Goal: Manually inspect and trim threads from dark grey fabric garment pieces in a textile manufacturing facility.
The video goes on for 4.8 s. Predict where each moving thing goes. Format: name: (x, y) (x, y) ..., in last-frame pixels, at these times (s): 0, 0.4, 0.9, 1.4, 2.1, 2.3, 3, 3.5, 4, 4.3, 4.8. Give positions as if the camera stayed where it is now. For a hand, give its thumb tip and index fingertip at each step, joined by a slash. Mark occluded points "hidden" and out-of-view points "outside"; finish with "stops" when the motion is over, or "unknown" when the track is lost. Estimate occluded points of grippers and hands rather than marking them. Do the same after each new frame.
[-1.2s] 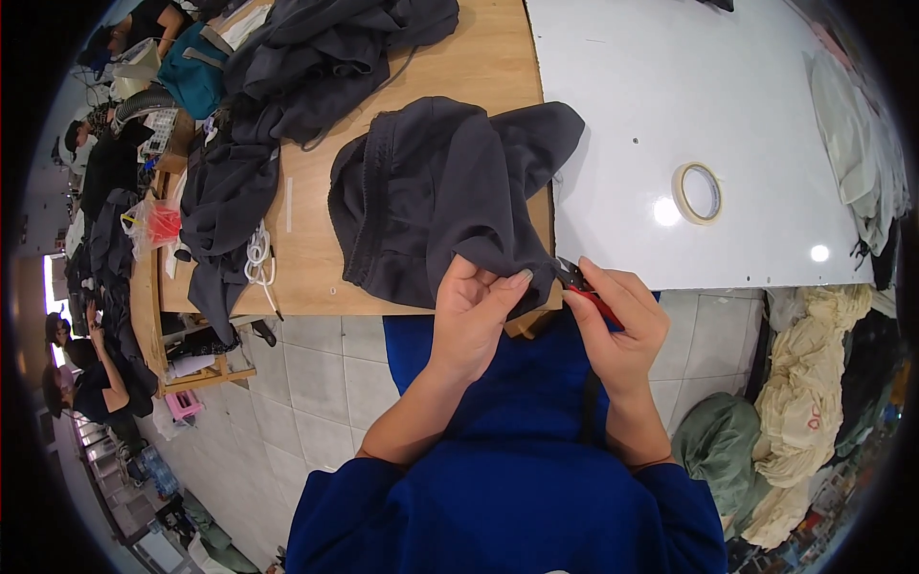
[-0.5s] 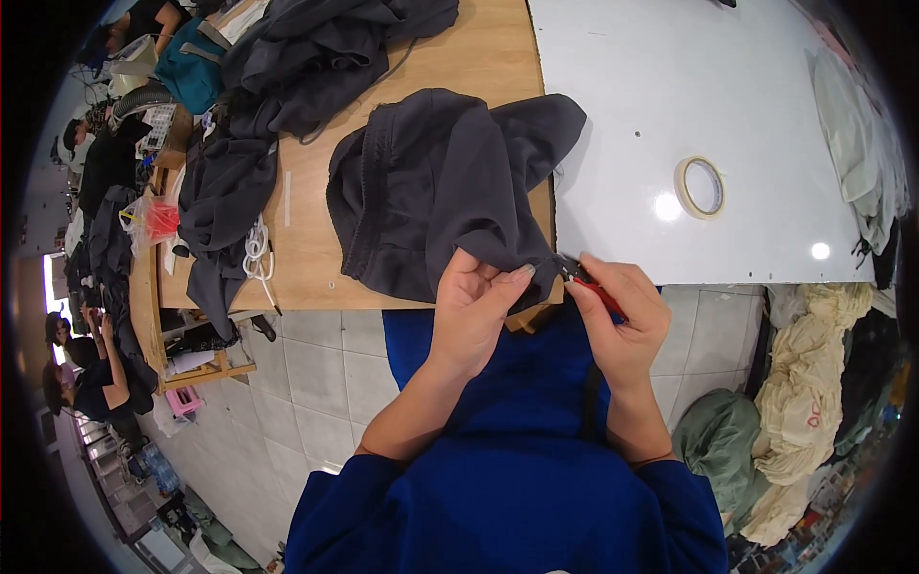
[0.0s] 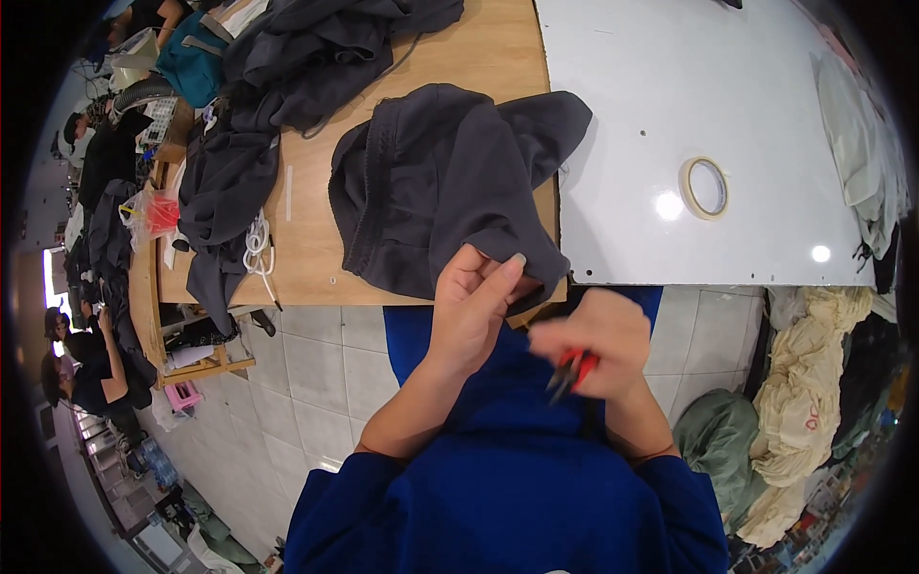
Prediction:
dark grey shorts: (451, 189) (448, 191) (450, 192) (450, 192) (451, 190) (450, 190) (460, 222) (467, 227) (469, 221) stops
red thread snips: (573, 372) (588, 296) (581, 288) (583, 287) (572, 367) (575, 315) (617, 261) (633, 261) (639, 284) (599, 303) (588, 309)
left hand: (513, 267)/(519, 244) (502, 255)/(511, 234) (500, 257)/(511, 233) (498, 257)/(512, 226) (503, 260)/(520, 237) (498, 247)/(525, 234) (545, 292)/(547, 265) (546, 301)/(552, 283) (535, 283)/(547, 264) (537, 292)/(557, 276) (544, 301)/(564, 286)
right hand: (554, 337)/(548, 313) (560, 319)/(580, 267) (576, 295)/(585, 263) (570, 295)/(587, 259) (526, 337)/(546, 313) (531, 313)/(561, 296) (589, 263)/(571, 260) (590, 256)/(584, 265) (624, 284)/(615, 268) (585, 312)/(592, 271) (574, 324)/(581, 284)

